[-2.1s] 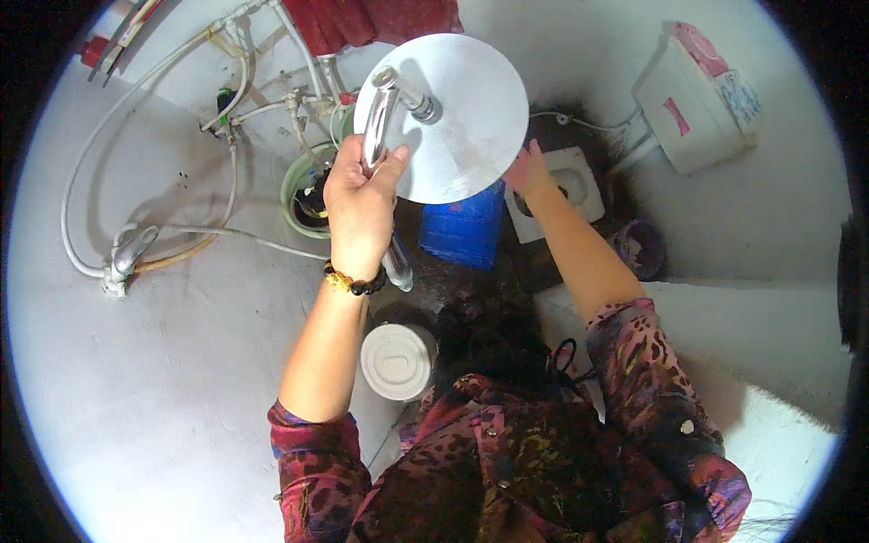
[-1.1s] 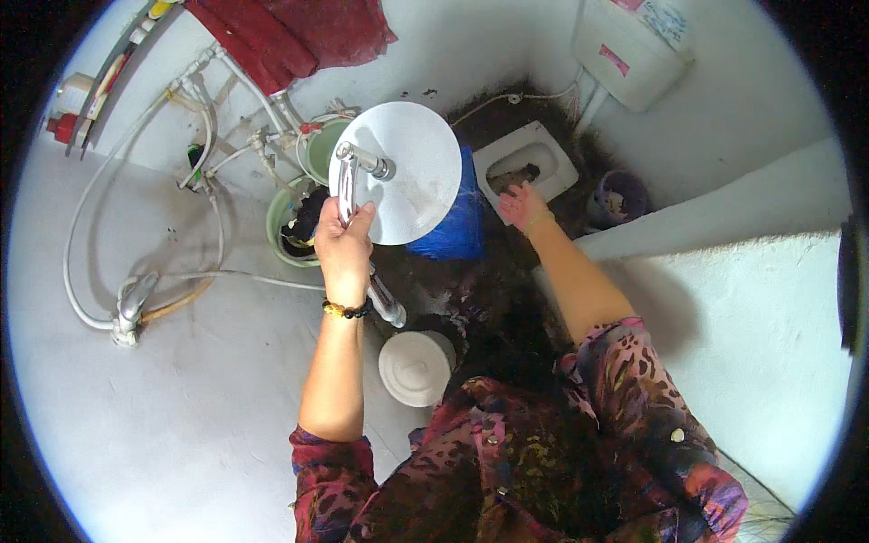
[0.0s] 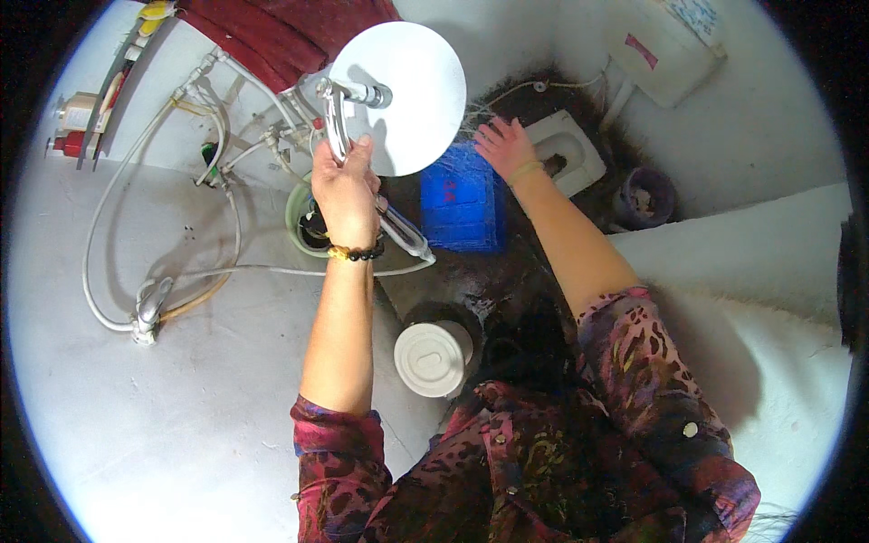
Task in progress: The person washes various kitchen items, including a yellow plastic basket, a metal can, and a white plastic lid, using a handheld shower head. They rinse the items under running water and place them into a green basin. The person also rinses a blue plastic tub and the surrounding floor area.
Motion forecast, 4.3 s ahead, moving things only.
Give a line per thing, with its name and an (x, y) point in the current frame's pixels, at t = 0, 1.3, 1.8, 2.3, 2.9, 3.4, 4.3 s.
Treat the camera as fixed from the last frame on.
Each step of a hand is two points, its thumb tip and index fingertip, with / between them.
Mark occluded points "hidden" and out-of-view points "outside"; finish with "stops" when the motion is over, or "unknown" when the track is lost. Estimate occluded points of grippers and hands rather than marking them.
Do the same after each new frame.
round handheld shower head: (386, 98) (344, 222) (364, 197) (391, 201) (406, 196) (408, 185) (392, 202)
blue plastic tub: (460, 198) (457, 196) (463, 208) (487, 193) (518, 190) (510, 187) (500, 186)
left hand: (365, 139)/(358, 152) (345, 249)/(341, 257) (360, 229)/(355, 234) (382, 225)/(377, 231) (396, 220)/(391, 227) (399, 209)/(394, 215) (387, 228)/(382, 234)
right hand: (515, 120)/(492, 120) (487, 241)/(498, 233) (486, 173)/(489, 174) (529, 175)/(524, 177) (568, 179)/(564, 181) (537, 180)/(533, 185) (529, 186)/(528, 189)

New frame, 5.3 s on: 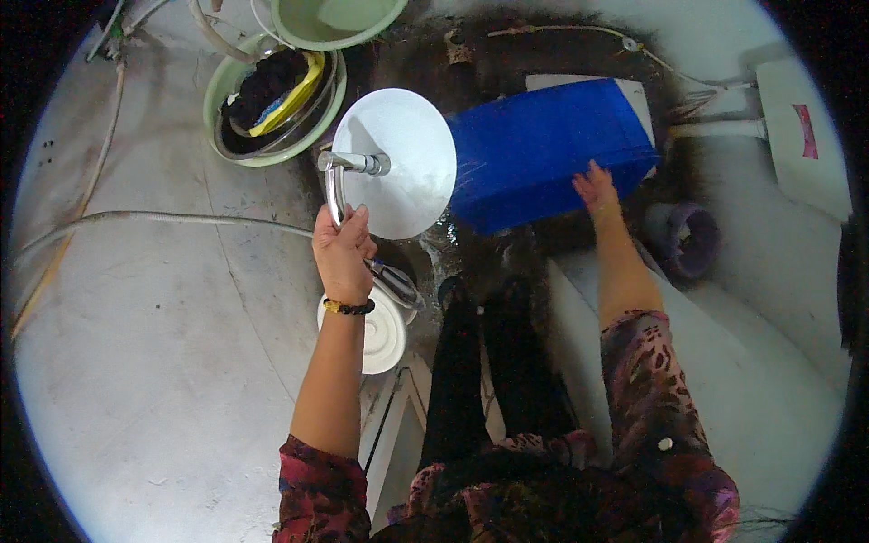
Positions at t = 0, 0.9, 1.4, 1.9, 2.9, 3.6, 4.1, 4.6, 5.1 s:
round handheld shower head: (384, 164) (301, 101) (397, 131) (518, 96) hidden hidden hidden hidden hidden
blue plastic tub: (546, 153) (470, 139) (490, 143) (536, 147) (468, 129) (463, 129) (470, 127) (457, 124) (460, 137)
left hand: (363, 207)/(352, 218) (250, 194)/(249, 200) (357, 188)/(347, 203) (483, 139)/(469, 143) unknown
right hand: (594, 160)/(592, 162) (562, 172)/(554, 167) (552, 207)/(547, 205) (555, 186)/(542, 174) (514, 183)/(503, 180) (510, 177)/(499, 177) (511, 172)/(498, 175) (501, 172)/(486, 176) (488, 177)/(474, 178)

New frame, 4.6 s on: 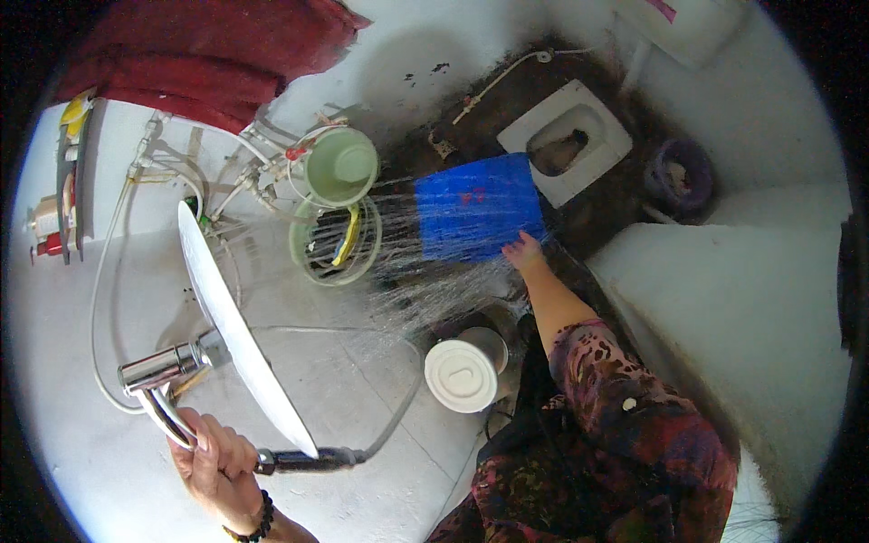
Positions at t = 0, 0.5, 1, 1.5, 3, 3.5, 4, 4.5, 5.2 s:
round handheld shower head: (227, 342) (228, 330) (233, 336) (290, 277) (374, 272) (415, 234) (346, 273) (375, 249) (355, 267)
blue plastic tub: (478, 208) (486, 215) (495, 205) (524, 227) (534, 218) (556, 195) (506, 215) (525, 204) (529, 209)
left hand: (202, 434)/(198, 412) (211, 395)/(210, 384) (221, 393)/(223, 392) (275, 334)/(276, 331) (356, 318)/(349, 324) (387, 289)/(379, 293) (344, 309)/(341, 320) (360, 295)/(357, 297) (349, 301)/(348, 304)
right hand: (523, 231)/(519, 237) (517, 238)/(510, 242) (510, 204)/(501, 206) (585, 233)/(577, 235) (574, 219)/(565, 221) (551, 205)/(540, 208) (529, 188)/(523, 196) (567, 191)/(558, 198) (580, 186)/(580, 188)

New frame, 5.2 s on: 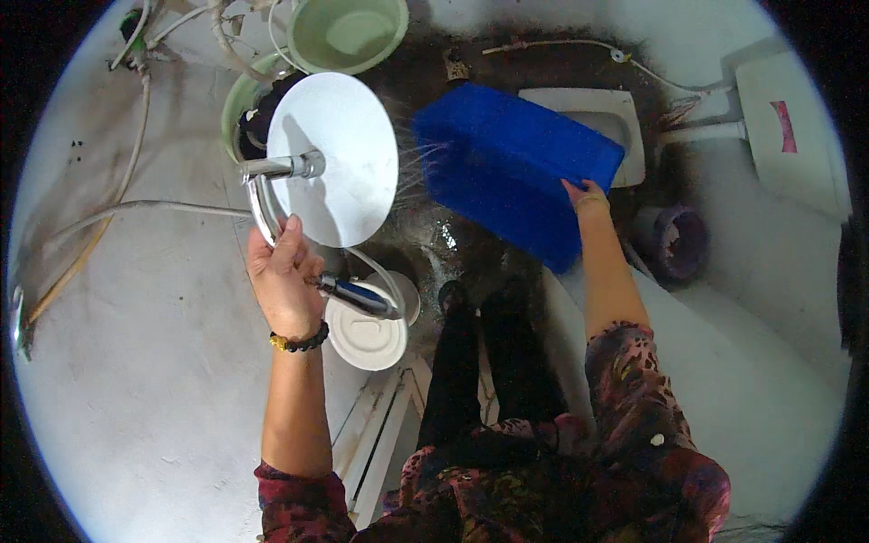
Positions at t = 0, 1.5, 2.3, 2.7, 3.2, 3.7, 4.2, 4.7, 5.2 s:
round handheld shower head: (320, 163) (285, 185) (315, 188) (363, 184) (332, 222) (321, 220) (356, 195) (387, 189) (322, 203)
blue plastic tub: (515, 171) (486, 152) (517, 159) (520, 183) (488, 187) (516, 148) (481, 172) (448, 175) (456, 188)
left hand: (292, 220)/(289, 224) (262, 244)/(259, 247) (283, 253)/(279, 254) (337, 239)/(332, 241) (312, 280)/(307, 282) (298, 278)/(297, 278) (326, 248)/(321, 250) (361, 236)/(352, 243) (316, 269)/(309, 277)
right hand: (585, 175)/(578, 176) (567, 198)/(572, 198) (606, 191)/(604, 183) (606, 202)/(599, 196) (548, 148)/(553, 161) (599, 150)/(593, 160) (520, 238)/(501, 237) (457, 244)/(439, 239) (531, 265)/(524, 264)

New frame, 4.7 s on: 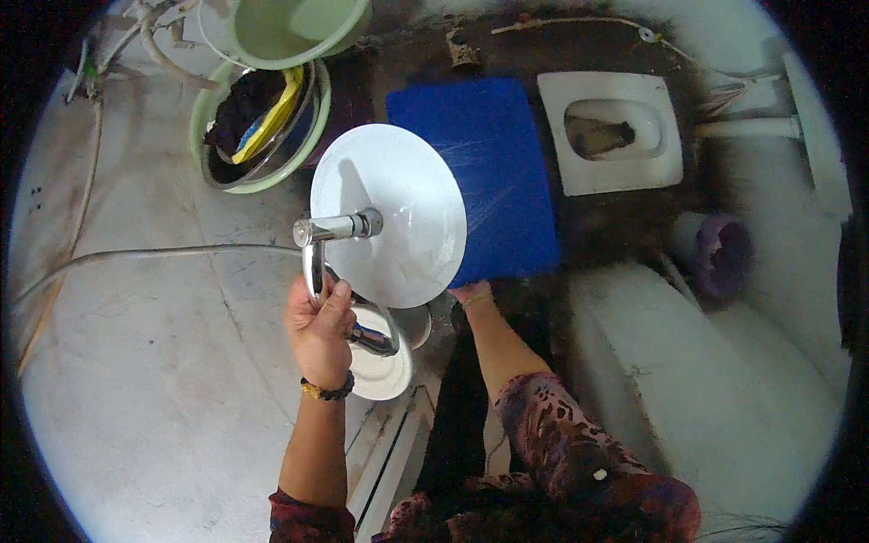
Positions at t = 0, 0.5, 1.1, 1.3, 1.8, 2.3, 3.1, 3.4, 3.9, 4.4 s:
round handheld shower head: (377, 220) (283, 250) (128, 521) outside (325, 511) (480, 491) (77, 360) hidden hidden (119, 477)
blue plastic tub: (478, 176) outside stops
left hand: (342, 284)/(331, 291) (281, 331)/(273, 340) (191, 540)/(187, 536) (186, 539)/(183, 529) (300, 511)/(286, 505) (413, 505)/(402, 504) (123, 411)/(128, 406) unknown
right hand: (484, 257)/(463, 249) (564, 294)/(556, 290) (768, 429)/(763, 399) (752, 526)/(759, 501) outside unknown

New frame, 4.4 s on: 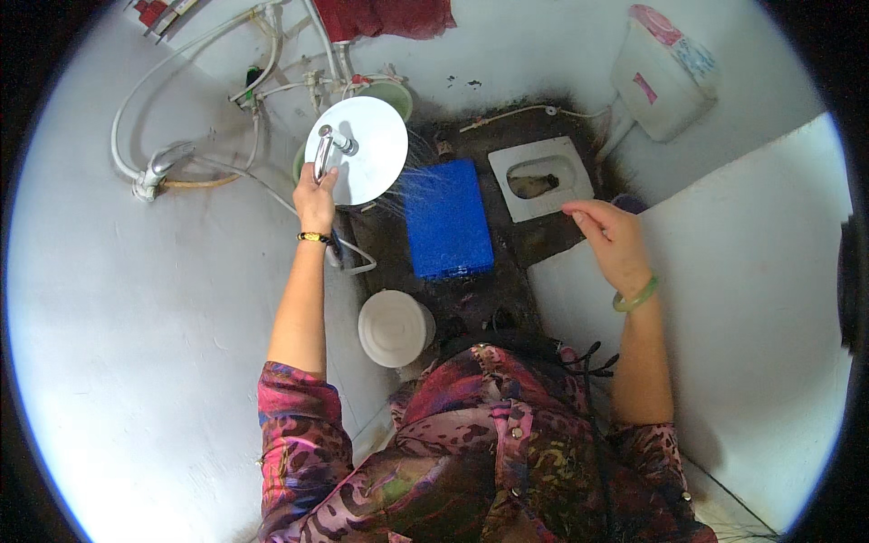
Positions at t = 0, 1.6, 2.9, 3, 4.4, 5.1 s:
round handheld shower head: (352, 148) (419, 161) (389, 222) stops
blue plastic tub: (447, 219) (447, 219) (446, 223) (444, 226) (442, 181) (447, 193)
left hand: (333, 170)/(325, 176) (390, 184)/(380, 178) (376, 239)/(374, 239) stops
right hand: (579, 214)/(572, 206) (529, 180)/(525, 177) (512, 262)/(507, 273) (510, 261)/(507, 271) (512, 179)/(513, 186) (512, 209)/(513, 206)

